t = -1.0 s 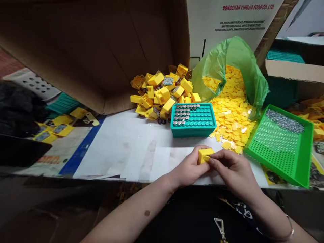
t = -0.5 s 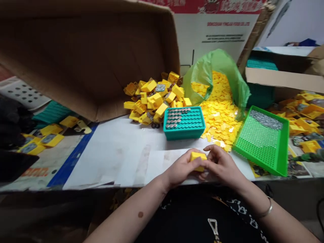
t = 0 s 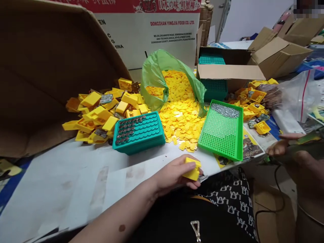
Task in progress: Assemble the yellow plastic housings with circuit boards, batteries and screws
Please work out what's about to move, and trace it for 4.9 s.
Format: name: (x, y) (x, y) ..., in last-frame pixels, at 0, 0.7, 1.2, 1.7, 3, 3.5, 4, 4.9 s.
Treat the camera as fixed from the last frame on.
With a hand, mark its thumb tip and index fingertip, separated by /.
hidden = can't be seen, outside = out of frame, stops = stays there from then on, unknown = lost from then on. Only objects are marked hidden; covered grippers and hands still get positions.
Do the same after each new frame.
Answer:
yellow plastic housing: (192, 169) (212, 159) (212, 159) (211, 159) (162, 193) hidden hidden hidden
electric screwdriver: (301, 144) (274, 113) (272, 113) (266, 146) hidden hidden hidden hidden
bunch of yellow housings and circuit boards: (91, 118) (91, 118) (91, 118) (91, 118) (91, 118) (91, 118) (111, 117) (76, 167)
left hand: (197, 163)/(197, 165) (218, 155)/(215, 158) (217, 154)/(215, 158) (212, 148)/(214, 155) (172, 193)/(172, 189) (60, 125)/(59, 119) (96, 87)/(100, 88) (54, 164)/(63, 155)
right hand: (299, 149)/(289, 139) (257, 115)/(257, 111) (249, 116)/(252, 112) (277, 158)/(265, 143) unknown

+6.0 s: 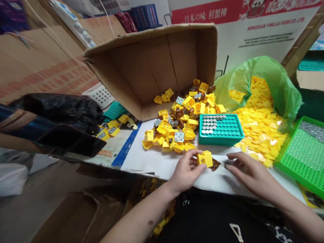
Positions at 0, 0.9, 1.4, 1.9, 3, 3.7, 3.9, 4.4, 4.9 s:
yellow plastic housing: (205, 159) (222, 172) (222, 167) (227, 165) (246, 175) (252, 189) (243, 181) (239, 177) (238, 173)
small circuit board with wired speaker: (215, 164) (230, 159) (230, 159) (246, 168) (250, 162) (266, 181) (262, 176) (254, 171) (248, 192)
left hand: (207, 166)/(204, 152) (227, 186)/(218, 163) (231, 176)/(222, 158) (231, 175)/(222, 153) (254, 189)/(250, 168) (271, 201)/(254, 179) (259, 191)/(248, 175) (252, 184)/(244, 170) (244, 179)/(241, 164)
right hand: (227, 163)/(225, 154) (244, 177)/(241, 173) (246, 176)/(244, 174) (264, 166)/(257, 167) (256, 182)/(251, 179) (269, 187)/(261, 174) (270, 182)/(264, 171) (264, 186)/(259, 166) (259, 195)/(246, 188)

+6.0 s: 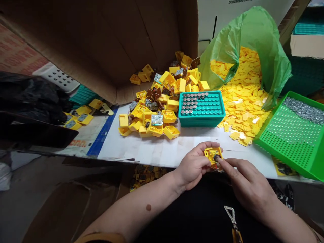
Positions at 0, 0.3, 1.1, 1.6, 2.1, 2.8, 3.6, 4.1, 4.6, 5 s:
yellow plastic housing: (213, 157) (216, 159) (212, 159) (214, 158) (212, 160) (213, 162) (211, 156) (227, 161) (268, 164) (268, 163)
small circuit board with wired speaker: (217, 166) (215, 164) (211, 159) (214, 158) (212, 161) (211, 164) (211, 158) (228, 161) (269, 164) (268, 163)
left hand: (216, 164)/(218, 147) (217, 176)/(224, 150) (216, 157)/(220, 151) (217, 165)/(221, 150) (215, 156)/(219, 153) (214, 162)/(215, 153) (214, 150)/(216, 146) (232, 154)/(233, 152) (275, 158)/(272, 158) (275, 156)/(269, 158)
right hand: (232, 172)/(218, 159) (230, 170)/(214, 155) (220, 163)/(217, 155) (223, 163)/(219, 154) (219, 167)/(216, 154) (218, 171)/(214, 157) (216, 163)/(216, 149) unknown

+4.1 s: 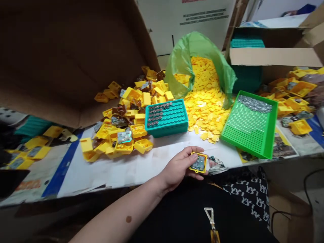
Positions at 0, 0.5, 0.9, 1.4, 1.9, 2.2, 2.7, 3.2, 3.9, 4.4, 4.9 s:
electric screwdriver: hidden hidden outside outside outside outside (315, 145) (314, 140) hidden hidden hidden
yellow plastic housing: (198, 163) (234, 156) (233, 155) (234, 155) (233, 154) (233, 154) (233, 154) (233, 154) (197, 161) (176, 161) (161, 151)
small circuit board with wired speaker: (199, 163) (234, 156) (234, 155) (235, 155) (234, 154) (234, 154) (233, 156) (233, 156) (197, 161) (174, 162) hidden
left hand: (201, 155)/(204, 152) (237, 149)/(237, 150) (237, 148)/(235, 151) (239, 147)/(235, 150) (238, 146)/(235, 149) (237, 147)/(235, 148) (235, 148)/(235, 148) (238, 147)/(236, 149) (200, 153)/(202, 154) (183, 166)/(183, 153) (166, 157)/(166, 144)

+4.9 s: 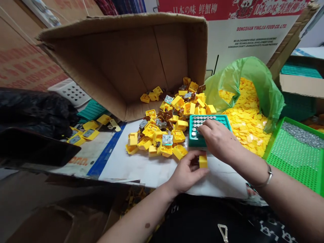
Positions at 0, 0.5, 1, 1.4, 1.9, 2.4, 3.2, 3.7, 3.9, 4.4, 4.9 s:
yellow plastic housing: (202, 161) (226, 167) (226, 166) (225, 167) (224, 166) (224, 165) (212, 158) (204, 154) (200, 156) (203, 163) (220, 169)
silver button battery: hidden hidden hidden hidden (229, 164) (231, 165) (233, 160) (213, 165) (213, 165) (215, 168) hidden
left hand: (210, 169)/(206, 155) (225, 165)/(226, 155) (225, 163)/(225, 153) (224, 163)/(228, 154) (223, 162)/(225, 153) (224, 165)/(225, 153) (211, 166)/(221, 156) (202, 164)/(208, 150) (199, 167)/(202, 152) (201, 162)/(202, 152) (220, 169)/(221, 157)
right hand: (205, 134)/(200, 136) (231, 169)/(227, 171) (239, 165)/(237, 163) (229, 162)/(231, 156) (230, 166)/(228, 166) (230, 166)/(227, 165) (234, 164)/(231, 159) (233, 163)/(230, 166) (221, 167)/(217, 165) (217, 169)/(216, 173) (221, 168)/(224, 173)

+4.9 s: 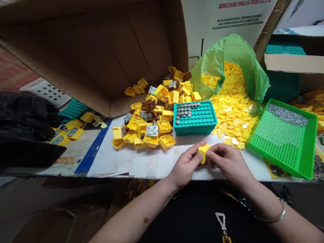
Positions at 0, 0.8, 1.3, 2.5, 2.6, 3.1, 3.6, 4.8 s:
yellow plastic housing: (204, 153) (204, 154) (203, 156) (202, 151) (200, 149) (204, 152) (206, 155) (217, 155)
silver button battery: hidden hidden hidden (200, 103) (205, 113) hidden hidden hidden
left hand: (203, 153)/(206, 142) (201, 150)/(207, 141) (200, 152)/(207, 144) (196, 145)/(203, 141) (195, 145)/(202, 140) (202, 153)/(205, 143) (204, 153)/(208, 145) (220, 149)/(222, 152)
right hand: (203, 152)/(208, 157) (206, 148)/(210, 138) (206, 164)/(202, 157) (203, 104)/(204, 109) (205, 116)/(205, 117) (208, 152)/(211, 158) (220, 144)/(221, 147) (243, 157)/(240, 157)

